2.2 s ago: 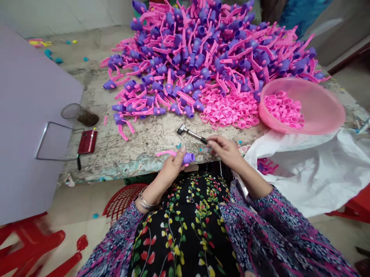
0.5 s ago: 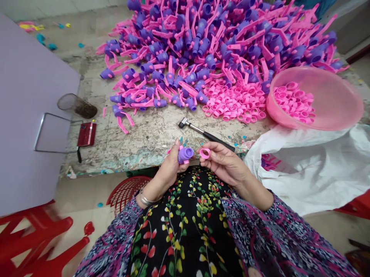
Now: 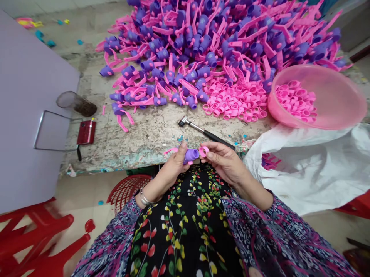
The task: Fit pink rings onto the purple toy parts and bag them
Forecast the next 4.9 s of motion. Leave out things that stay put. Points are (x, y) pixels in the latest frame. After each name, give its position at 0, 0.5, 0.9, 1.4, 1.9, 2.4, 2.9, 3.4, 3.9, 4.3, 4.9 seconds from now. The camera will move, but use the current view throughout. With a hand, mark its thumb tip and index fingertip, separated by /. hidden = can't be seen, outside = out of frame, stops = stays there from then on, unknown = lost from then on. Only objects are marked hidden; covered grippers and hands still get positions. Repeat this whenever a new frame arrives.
purple toy part with pink legs: (189, 155) (190, 156) (192, 155) (189, 155) (188, 156) (192, 157) (193, 159) (193, 162) (194, 161) (199, 161) (199, 160)
pink ring: (203, 152) (203, 152) (201, 153) (199, 154) (195, 154) (200, 155) (201, 158) (201, 160) (202, 159) (209, 163) (211, 164)
left hand: (186, 141)/(189, 162) (191, 145)/(188, 163) (195, 145)/(189, 162) (191, 147)/(187, 160) (188, 145)/(187, 158) (191, 145)/(190, 160) (193, 147)/(192, 163) (196, 148)/(194, 162) (197, 148)/(194, 162) (201, 152)/(197, 163) (207, 156)/(196, 160)
right hand: (206, 154)/(203, 145) (204, 155)/(202, 147) (200, 157)/(200, 149) (198, 158)/(198, 151) (193, 159)/(193, 151) (197, 160)/(197, 153) (198, 165)/(195, 156) (198, 167)/(194, 158) (199, 167)/(195, 156) (219, 131)/(196, 140) (215, 134)/(195, 147)

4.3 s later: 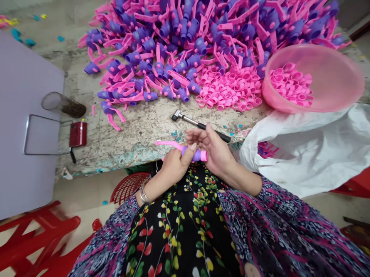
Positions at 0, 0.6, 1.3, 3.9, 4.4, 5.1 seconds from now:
small hammer with black handle: (199, 125) (199, 125) (199, 125) (196, 118) (195, 128) (211, 110)
purple toy part with pink legs: (194, 155) (194, 154) (196, 155) (149, 129) (151, 127) (155, 120)
pink ring: (203, 155) (205, 157) (206, 157) (154, 121) (156, 121) (161, 115)
left hand: (194, 145)/(192, 156) (201, 148)/(191, 154) (199, 147)/(196, 157) (139, 123)/(149, 132) (139, 118)/(151, 128) (144, 114)/(154, 123)
right hand: (211, 122)/(188, 133) (207, 125)/(188, 140) (207, 125)/(188, 133) (201, 139)/(196, 126) (202, 139)/(198, 127) (210, 132)/(210, 117)

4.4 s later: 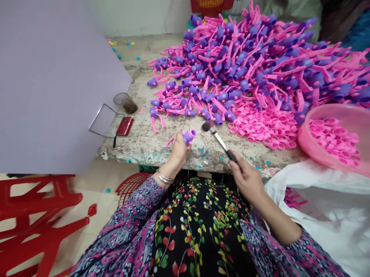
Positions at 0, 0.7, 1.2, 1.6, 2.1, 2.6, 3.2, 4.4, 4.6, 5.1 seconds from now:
small hammer with black handle: (226, 150) (247, 139) (219, 155) (226, 148) (228, 147) (230, 147) (230, 147) (225, 149) stops
purple toy part with pink legs: (187, 137) (193, 133) (194, 137) (195, 141) (202, 149) (207, 153) (200, 152) (172, 153) (167, 160) (172, 169)
pink ring: (193, 133) (198, 130) (200, 134) (202, 138) (209, 146) (214, 151) (207, 149) (176, 147) (170, 155) (177, 163)
left hand: (181, 127)/(187, 138) (185, 125)/(191, 134) (189, 126)/(193, 135) (190, 132)/(194, 143) (198, 136)/(198, 148) (203, 141)/(204, 153) (195, 142)/(200, 155) (166, 145)/(175, 155) (162, 154)/(171, 161) (168, 158)/(178, 165)
right hand: (231, 162)/(228, 149) (241, 158)/(242, 144) (226, 164)/(223, 152) (232, 157)/(233, 148) (225, 156)/(225, 148) (218, 158)/(212, 151) (223, 160)/(223, 151) (228, 164)/(233, 161) (230, 164)/(236, 160) (171, 169)/(171, 164)

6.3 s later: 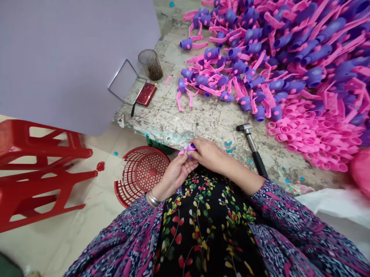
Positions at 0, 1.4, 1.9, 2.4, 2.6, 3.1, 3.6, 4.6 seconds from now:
small hammer with black handle: (255, 152) (255, 151) (234, 151) (241, 142) (229, 149) (227, 148) (234, 141) (231, 138)
right hand: (189, 151)/(191, 150) (261, 173)/(264, 173) (247, 171)/(243, 157) (246, 167)/(244, 152) (242, 169)/(238, 157) (240, 165)/(236, 153) (245, 162)/(240, 149) (237, 151)/(238, 140)

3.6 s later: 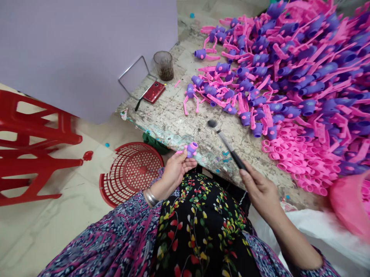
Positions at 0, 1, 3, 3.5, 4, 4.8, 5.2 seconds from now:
purple toy part with pink legs: (190, 92) (190, 92) (190, 92) (193, 92) (188, 127) (246, 180) (249, 181)
left hand: (187, 151)/(188, 154) (188, 151)/(188, 156) (191, 114)/(190, 114) (198, 100)/(192, 91) (181, 131)/(189, 127) (236, 174)/(242, 177) (230, 178)/(237, 177)
right hand: (239, 173)/(237, 160) (233, 161)/(235, 151) unknown

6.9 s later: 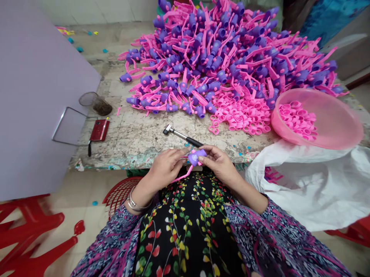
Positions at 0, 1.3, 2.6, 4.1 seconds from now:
purple toy part with pink legs: (195, 157) (183, 163) (179, 162) (186, 165)
left hand: (184, 162)/(191, 152) (180, 147)/(198, 163) (174, 145)/(183, 165) (182, 150)/(192, 174)
right hand: (198, 157)/(199, 149) (212, 140)/(212, 134) (197, 163)/(196, 154) (204, 157)/(200, 152)

